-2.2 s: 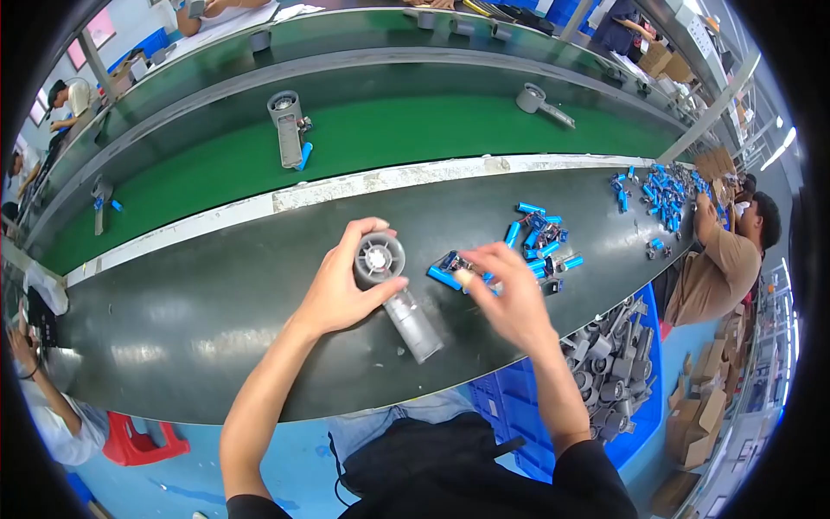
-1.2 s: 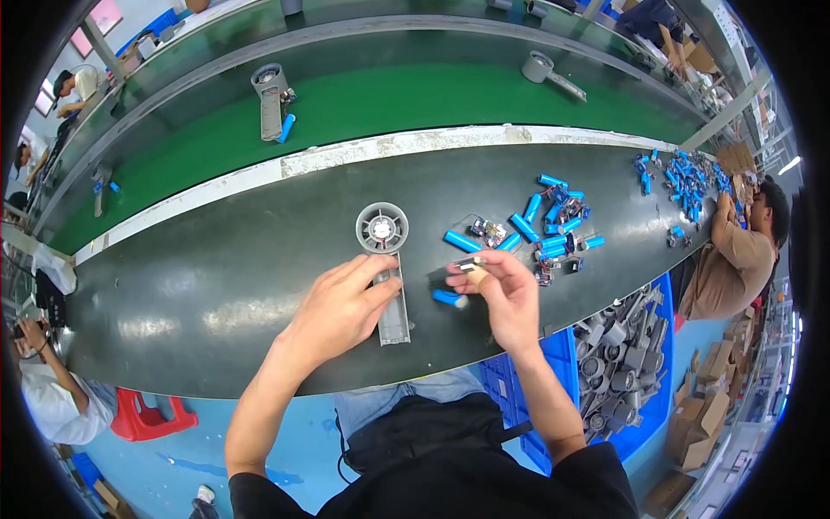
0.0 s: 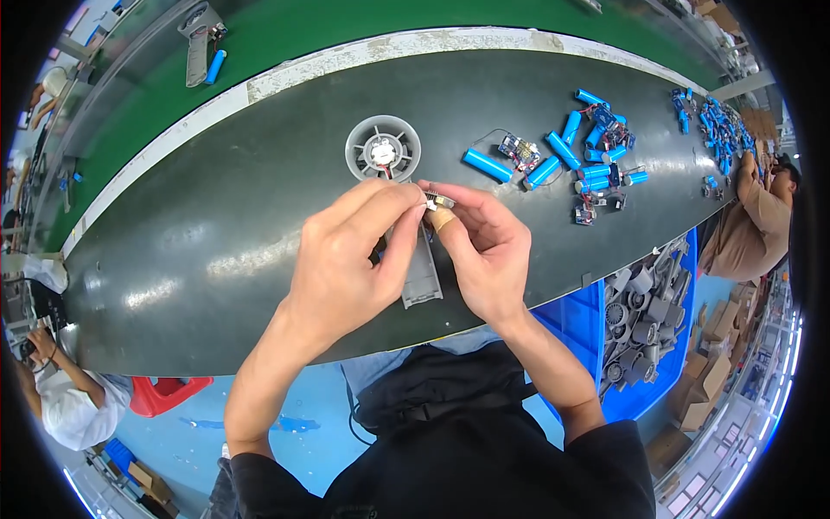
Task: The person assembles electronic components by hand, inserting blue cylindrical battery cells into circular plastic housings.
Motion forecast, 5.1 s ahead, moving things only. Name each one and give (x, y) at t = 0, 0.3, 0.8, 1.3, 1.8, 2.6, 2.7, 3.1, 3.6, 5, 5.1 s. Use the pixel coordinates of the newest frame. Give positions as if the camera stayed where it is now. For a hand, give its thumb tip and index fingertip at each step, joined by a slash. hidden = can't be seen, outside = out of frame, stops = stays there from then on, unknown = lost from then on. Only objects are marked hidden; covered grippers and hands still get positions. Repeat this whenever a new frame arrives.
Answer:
blue battery with circuit board: (438, 202) (442, 193) (441, 183) (441, 183) (444, 184) (446, 185) (442, 188) (442, 191) (443, 189) (456, 187) (456, 188)
left hand: (413, 212)/(415, 199) (411, 214)/(413, 201) (414, 211)/(416, 203) (410, 216)/(414, 209) (411, 221)/(412, 208) (424, 213)/(423, 209) (426, 213)/(423, 211) (424, 203)/(421, 200) (422, 199)/(423, 189) (433, 198)/(435, 184) (430, 197)/(435, 183)
right hand: (439, 215)/(431, 182) (467, 218)/(456, 180) (454, 225)/(436, 214) (460, 231)/(437, 216) (467, 202)/(470, 164) (448, 210)/(445, 181) (442, 212)/(443, 180) (447, 212)/(445, 181) (445, 212)/(444, 179) (451, 209)/(446, 172) (452, 209)/(450, 171)

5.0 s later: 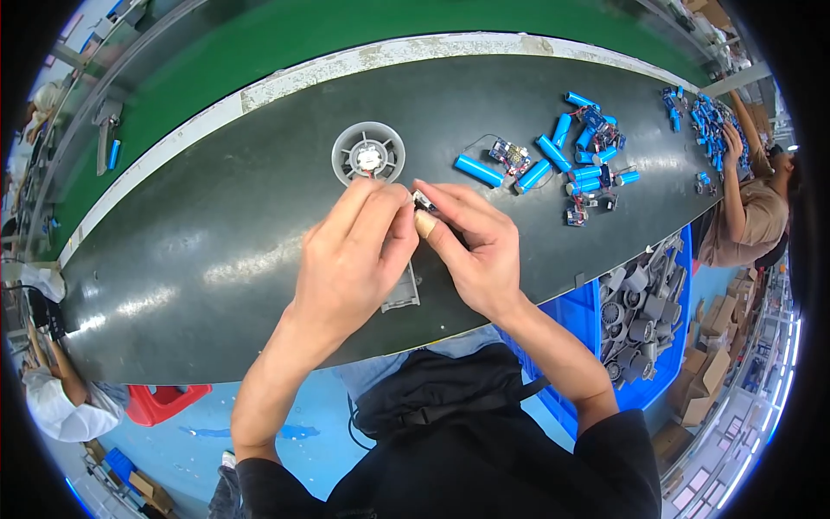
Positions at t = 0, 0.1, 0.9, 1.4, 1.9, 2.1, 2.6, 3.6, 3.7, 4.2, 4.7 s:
blue battery with circuit board: (423, 202) (423, 204) (427, 201) (438, 199) (440, 206) (444, 206) (443, 192) outside stops
grey plastic fan housing: hidden hidden hidden hidden hidden hidden outside outside outside (401, 134) (427, 186)
blue battery with circuit board: (532, 176) (532, 176) (532, 176) (532, 176) (532, 176) (532, 176) (532, 176) (532, 176) (532, 176) (565, 174) (536, 201)
blue battery with circuit board: (480, 171) (480, 171) (480, 171) (480, 171) (480, 171) (480, 171) (480, 171) (480, 171) (480, 171) (480, 171) (511, 140)
left hand: (401, 213)/(401, 201) (398, 212)/(401, 199) (400, 217)/(414, 190) (404, 216)/(422, 192) (403, 218)/(421, 194) (407, 218)/(426, 194) (407, 235)/(359, 193) outside outside/(210, 2) (401, 138)/(361, 82) (421, 181)/(387, 115)
right hand: (419, 223)/(413, 185) (420, 223)/(417, 184) (423, 226)/(424, 190) (431, 223)/(432, 190) (431, 228)/(431, 195) (434, 227)/(433, 196) (449, 220)/(441, 183) outside outside (545, 163)/(539, 143) (544, 154)/(552, 141)

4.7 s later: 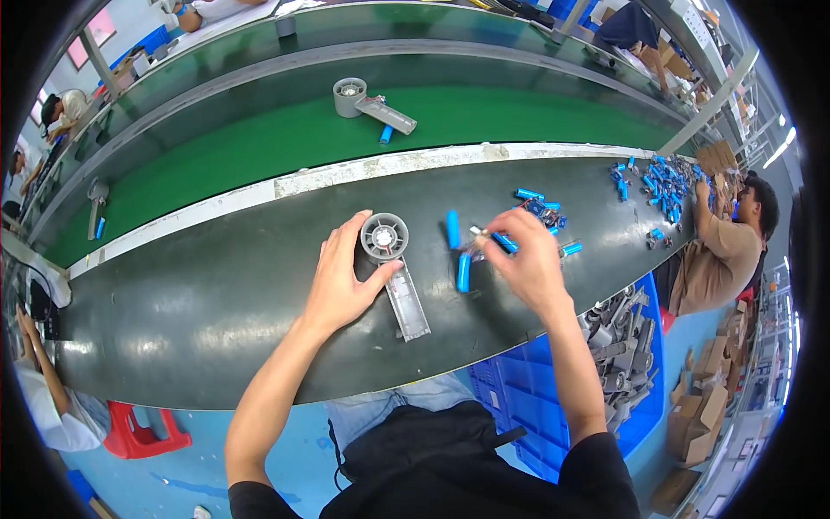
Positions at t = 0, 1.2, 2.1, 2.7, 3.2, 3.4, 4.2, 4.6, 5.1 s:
grey plastic fan housing: (393, 266) (388, 254) (372, 247) stops
blue battery with circuit board: (464, 269) (482, 272) (410, 268) (407, 291) (415, 295) (415, 297) (404, 263) (403, 264) (404, 278)
blue battery with circuit board: (453, 231) (449, 256) stops
left hand: (391, 266)/(367, 214) (392, 295)/(404, 284) (389, 278)/(389, 267) stops
right hand: (485, 241)/(492, 230) (501, 251)/(498, 235) (411, 279)/(407, 264) (408, 284)/(401, 259) (414, 278)/(409, 257) (414, 277)/(408, 258) (404, 278)/(403, 252) (406, 282)/(406, 255) (416, 287)/(407, 251)

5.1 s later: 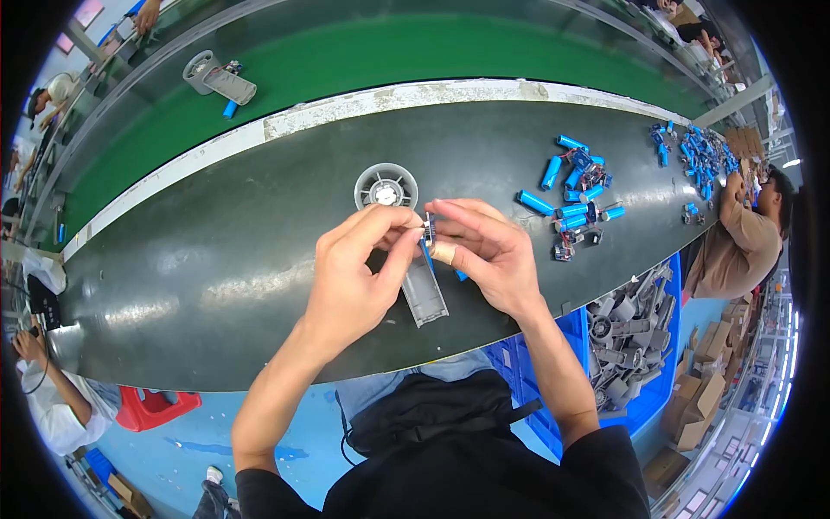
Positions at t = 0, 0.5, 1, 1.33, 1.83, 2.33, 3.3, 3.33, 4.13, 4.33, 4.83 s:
blue battery with circuit board: (428, 240) (436, 216) (435, 214) (429, 216) (423, 220) (414, 231) (428, 267) (428, 267) (430, 259) (424, 249) (418, 268)
left hand: (412, 235)/(415, 224) (420, 235)/(421, 226) (416, 234)/(417, 219) (415, 236)/(415, 222) (403, 241)/(405, 235) (396, 247)/(398, 253) (404, 250)/(408, 235) (404, 250)/(409, 235) (396, 247)/(401, 232) stops
right hand: (441, 250)/(432, 204) (443, 238)/(436, 195) (437, 241)/(434, 201) (429, 245)/(429, 204) (429, 244)/(425, 206) (427, 251)/(418, 216) (429, 250)/(428, 239) (431, 250)/(429, 238) (459, 224)/(457, 196) (437, 228)/(436, 192) (417, 255)/(404, 210)

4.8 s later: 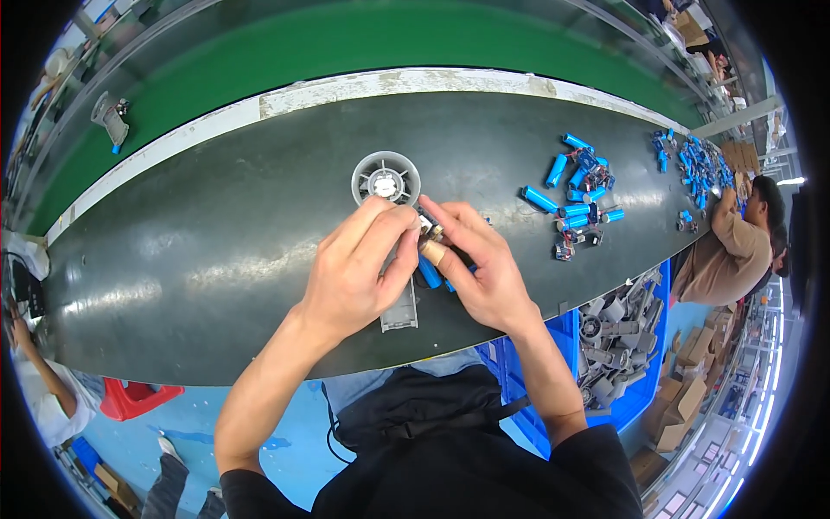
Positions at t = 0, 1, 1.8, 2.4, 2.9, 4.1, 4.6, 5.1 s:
grey plastic fan housing: (386, 192) (386, 192) (386, 192) (386, 192) (386, 192) (386, 192) (386, 192) (344, 85)
blue battery with circuit board: (429, 263) (429, 221) (434, 228) (437, 230) (436, 229) (440, 225) (435, 223) (387, 124)
left hand: (407, 234)/(413, 221) (414, 240)/(420, 233) (415, 244)/(421, 233) (412, 244)/(420, 234) (411, 238)/(416, 230) (404, 237)/(409, 227) (396, 249)/(384, 230) (322, 109)/(298, 59)
right hand: (428, 249)/(417, 201) (431, 240)/(429, 204) (432, 244)/(428, 213) (426, 251)/(431, 214) (423, 247)/(424, 215) (414, 247)/(421, 210) (413, 245)/(418, 209) (388, 94)/(391, 90)

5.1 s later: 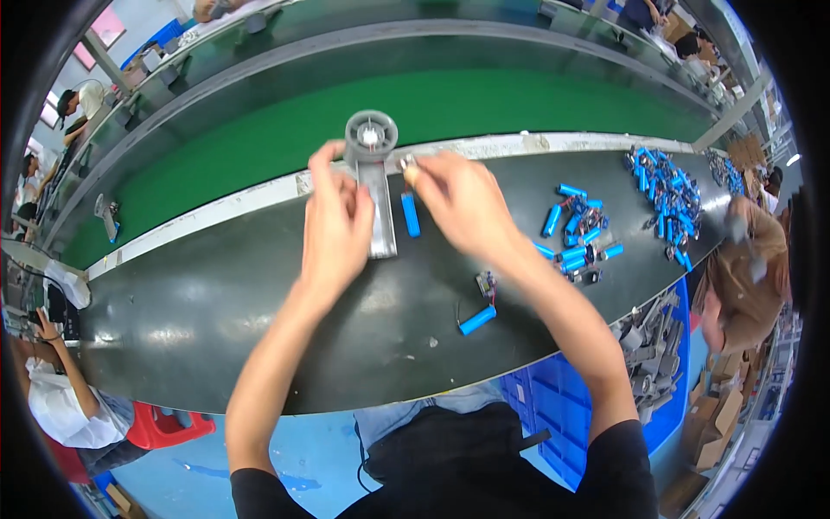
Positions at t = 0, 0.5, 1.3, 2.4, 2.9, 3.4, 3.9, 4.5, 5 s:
grey plastic fan housing: (373, 175) (327, 80) stops
blue battery with circuit board: (410, 208) (358, 99) stops
grey plastic fan housing: hidden hidden hidden (500, 223) (472, 175) (476, 166) (461, 182) (454, 180) (451, 187)
grey plastic fan housing: hidden hidden hidden (596, 375) (580, 175) stops
grey plastic fan housing: hidden hidden hidden hidden hidden hidden hidden (582, 322) (650, 311)
left hand: (357, 190)/(332, 147) (318, 97)/(300, 77) (573, 383)/(574, 364) (524, 257)/(508, 230) (499, 194)/(479, 196) (531, 229)/(522, 203) (459, 222)/(442, 180) (455, 218)/(428, 173) (439, 220)/(425, 175)
right hand: (410, 175)/(413, 168) (460, 104)/(462, 94) (627, 359)/(639, 348) (602, 380)/(596, 390) (596, 190)/(586, 206) (546, 235)/(558, 202) (620, 278)/(619, 272) (570, 332)/(580, 316) (668, 311)/(667, 302)

